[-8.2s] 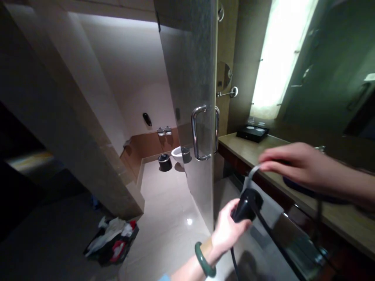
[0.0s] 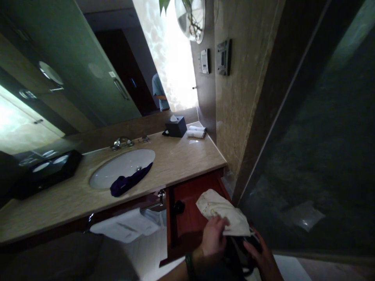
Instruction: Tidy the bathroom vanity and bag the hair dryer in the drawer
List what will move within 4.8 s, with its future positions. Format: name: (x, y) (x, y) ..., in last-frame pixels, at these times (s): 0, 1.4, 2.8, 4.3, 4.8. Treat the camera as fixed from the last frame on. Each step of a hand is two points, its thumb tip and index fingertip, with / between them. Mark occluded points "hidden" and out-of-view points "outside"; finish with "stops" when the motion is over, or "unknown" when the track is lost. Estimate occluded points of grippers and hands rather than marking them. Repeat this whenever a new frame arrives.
black hair dryer with cord: (241, 251) (246, 238) hidden hidden hidden
cream cloth drawstring bag: (223, 212) (213, 212) (199, 202) (202, 208) (207, 229)
left hand: (222, 243)/(229, 230) (224, 236)/(223, 231) (198, 205)/(192, 193) (190, 200)/(194, 204) (204, 230)/(201, 218)
right hand: (246, 238)/(248, 228) (247, 235)/(244, 235) (184, 176)/(187, 181) (202, 192)/(206, 191) unknown

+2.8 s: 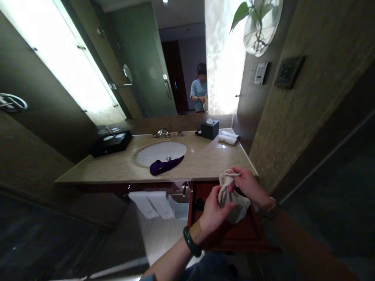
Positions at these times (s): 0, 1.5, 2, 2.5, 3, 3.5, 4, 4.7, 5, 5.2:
cream cloth drawstring bag: (233, 199) (223, 210) (228, 231) (226, 235) (223, 225) (223, 228) (228, 213) (228, 205) (229, 205) (227, 212)
small black dryer nozzle: (200, 205) (200, 205) (200, 205) (199, 209) (226, 235) hidden hidden hidden hidden hidden
left hand: (231, 203)/(225, 190) (213, 198)/(216, 203) (225, 230)/(223, 218) (238, 259)/(226, 236) (217, 242)/(216, 236) (220, 246)/(222, 239) (229, 201)/(224, 194) (209, 192)/(205, 184) (212, 186)/(207, 182) (215, 196)/(211, 195)
right hand: (225, 171)/(225, 177) (226, 195)/(229, 196) unknown

